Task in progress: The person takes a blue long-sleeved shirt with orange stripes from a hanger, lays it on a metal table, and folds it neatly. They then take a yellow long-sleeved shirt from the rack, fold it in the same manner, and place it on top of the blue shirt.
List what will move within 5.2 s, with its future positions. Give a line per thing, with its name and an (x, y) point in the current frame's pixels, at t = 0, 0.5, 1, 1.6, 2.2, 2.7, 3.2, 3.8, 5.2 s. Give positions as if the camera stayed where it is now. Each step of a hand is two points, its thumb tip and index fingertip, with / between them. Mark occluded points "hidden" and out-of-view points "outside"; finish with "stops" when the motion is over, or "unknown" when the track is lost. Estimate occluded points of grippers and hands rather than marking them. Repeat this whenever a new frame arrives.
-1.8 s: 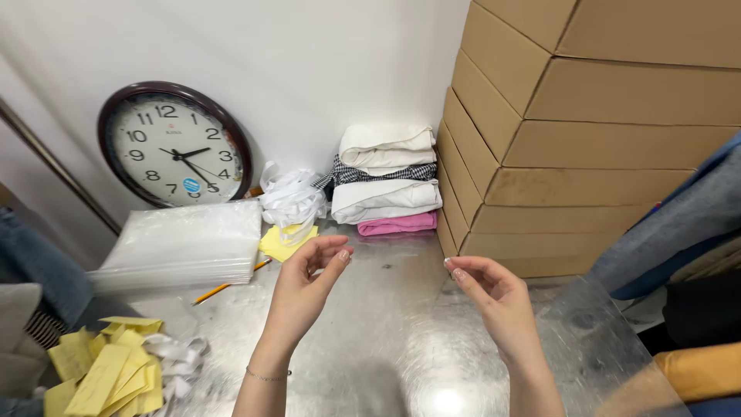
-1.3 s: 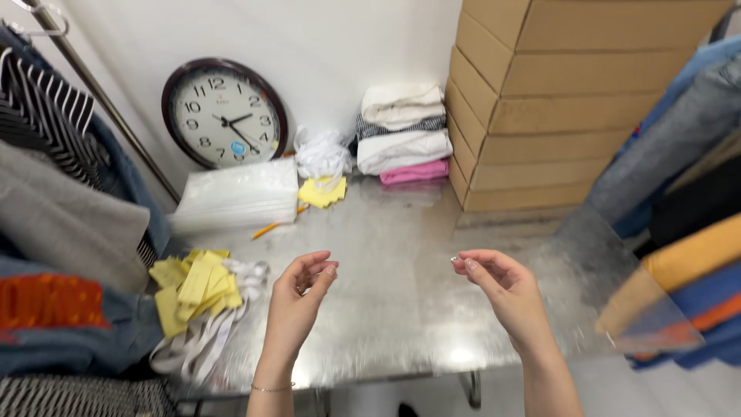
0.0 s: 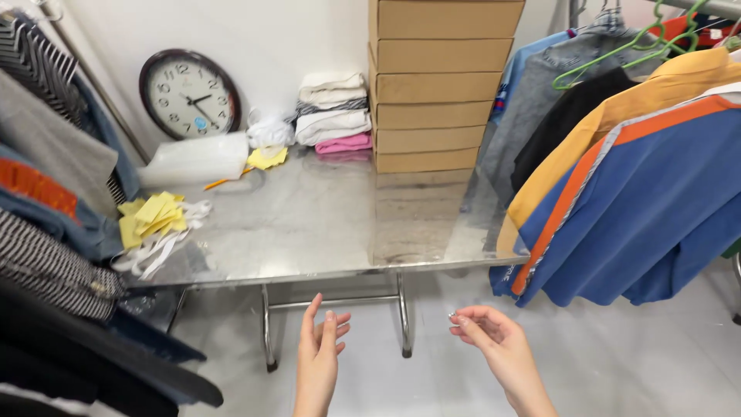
blue long-sleeved shirt with orange stripes: (634, 199) (634, 199) (634, 199) (642, 208) (644, 238) (573, 333) (553, 362) (661, 357) (498, 339)
silver wire hanger: hidden outside outside outside outside (680, 236) outside outside hidden
left hand: (329, 316)/(321, 295) (441, 219)/(425, 211) (569, 152)/(566, 151) (631, 132)/(637, 123) (710, 149)/(688, 168) (606, 323)/(607, 307) (673, 297)/(641, 286) outside (498, 242)/(491, 261)
right hand: (461, 319)/(456, 319) (550, 227)/(557, 239) (651, 150)/(653, 149) (732, 86)/(721, 103) outside/(725, 137) (656, 256)/(639, 265) outside outside (558, 306)/(568, 311)

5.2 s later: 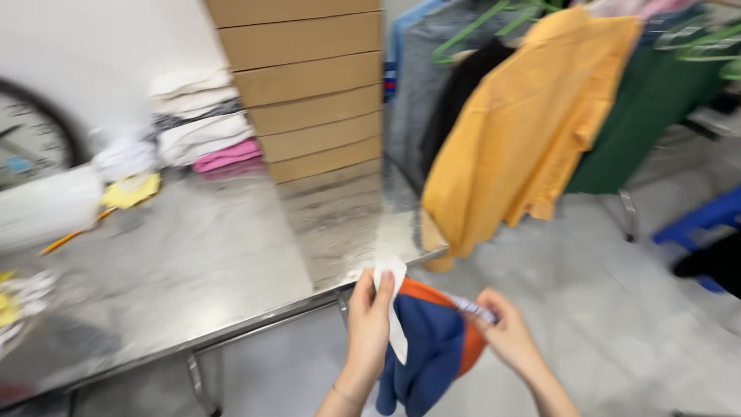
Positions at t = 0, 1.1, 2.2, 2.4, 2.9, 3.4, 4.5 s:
blue long-sleeved shirt with orange stripes: (426, 342) (447, 351) (285, 337) (250, 294) (241, 260) (236, 261) (245, 280)
left hand: (386, 272)/(381, 298) outside outside/(15, 380) outside (105, 211)/(103, 224) (183, 223)/(168, 242) (122, 367)/(120, 382)
right hand: (469, 312)/(479, 316) (546, 224)/(550, 217) (447, 261)/(433, 255) (430, 199)/(425, 188) (313, 164)/(323, 164) (256, 204)/(278, 199) (323, 252)/(324, 249)

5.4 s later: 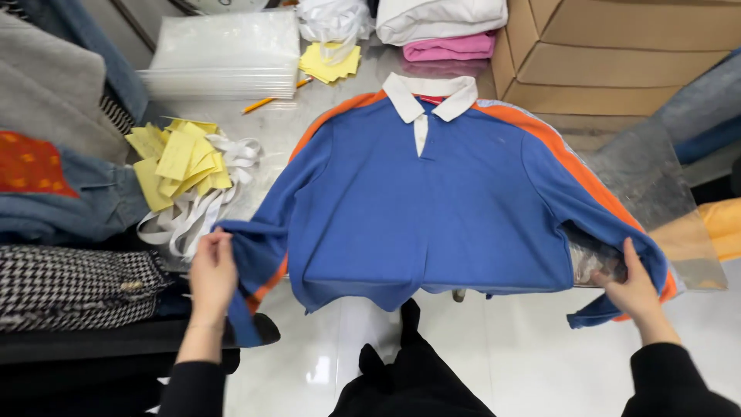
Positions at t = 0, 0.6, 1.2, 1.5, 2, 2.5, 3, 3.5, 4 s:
blue long-sleeved shirt with orange stripes: (426, 208) (425, 209) (433, 223) (430, 215) (426, 212) (436, 210) (436, 210) (430, 198) (432, 214)
left hand: (225, 240)/(228, 237) (297, 282)/(298, 281) (279, 279)/(282, 280) (284, 284)/(286, 284) (285, 275)/(290, 283) (349, 211)/(342, 197) (347, 184)/(331, 166) (244, 228)/(239, 218) (218, 288)/(231, 283)
right hand: (593, 274)/(630, 240) (558, 277)/(578, 286) (615, 268)/(615, 273) (591, 270)/(593, 275) (566, 256)/(579, 265) (541, 170)/(547, 161) (525, 136)/(540, 130) (481, 166)/(483, 147) (435, 217)/(432, 186)

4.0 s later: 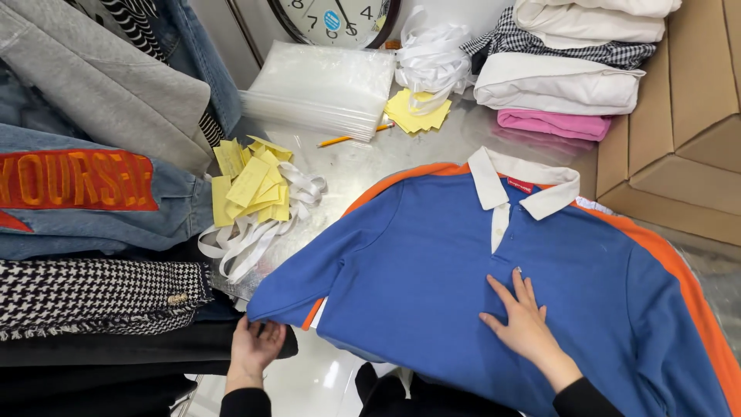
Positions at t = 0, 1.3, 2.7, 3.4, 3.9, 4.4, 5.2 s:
left hand: (247, 314)/(261, 311) (371, 265)/(384, 278) (435, 219)/(431, 196) (531, 294)/(533, 291) (456, 268)/(470, 280) (402, 347)/(392, 335) (346, 262)/(335, 254)
right hand: (483, 315)/(488, 277) (535, 371)/(566, 344) outside outside (534, 399)/(539, 391) (644, 373)/(626, 368) (686, 372)/(682, 369)

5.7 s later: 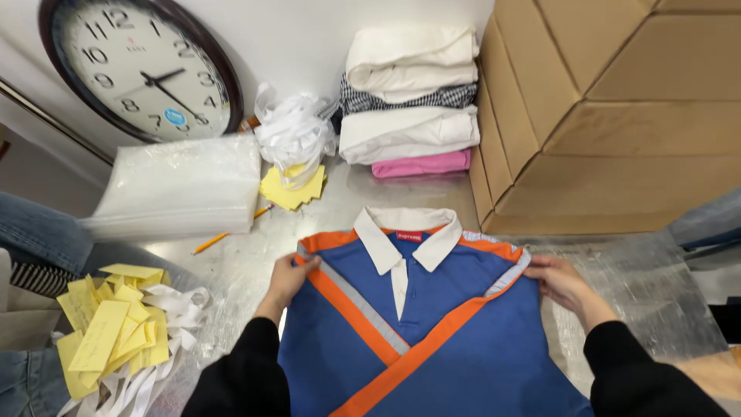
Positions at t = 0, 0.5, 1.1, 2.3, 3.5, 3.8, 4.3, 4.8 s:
blue long-sleeved shirt with orange stripes: (411, 336) (412, 372) (419, 380) (401, 385) (396, 410) outside (392, 385) outside
left hand: (323, 259)/(314, 257) (265, 336)/(284, 338) (305, 312)/(316, 295) (286, 325)/(297, 318) (269, 392)/(284, 381) (289, 412)/(276, 390) (286, 374)/(284, 340) outside
right hand: (514, 272)/(516, 256) (575, 323)/(552, 330) (518, 317)/(506, 293) (525, 328)/(512, 308) (532, 392)/(513, 360) (522, 399)/(521, 377) (522, 353)/(498, 321) outside

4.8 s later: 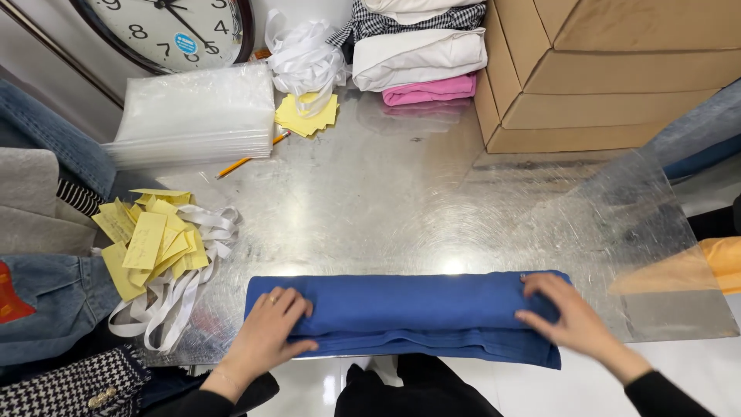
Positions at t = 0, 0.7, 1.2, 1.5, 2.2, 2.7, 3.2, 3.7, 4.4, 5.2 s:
blue long-sleeved shirt with orange stripes: (405, 313) (410, 281) (407, 286) (429, 279) (504, 278) (511, 276) (506, 267) (468, 234) (425, 106) (434, 97)
left hand: (321, 348)/(305, 318) (339, 314)/(324, 263) (297, 322)/(281, 302) (370, 261)/(359, 226) (606, 254)/(590, 237) (527, 268)/(520, 242) (491, 280)/(483, 237) (439, 240)/(395, 210) (402, 93)/(364, 86) (408, 108)/(369, 97)
right hand: (518, 316)/(525, 300) (505, 284)/(501, 245) (414, 287)/(419, 242) (434, 281)/(414, 272) (509, 333)/(501, 328) (548, 259)/(558, 245) (569, 256)/(572, 272) (535, 228)/(521, 245) (478, 96)/(466, 122) (447, 146)/(446, 153)

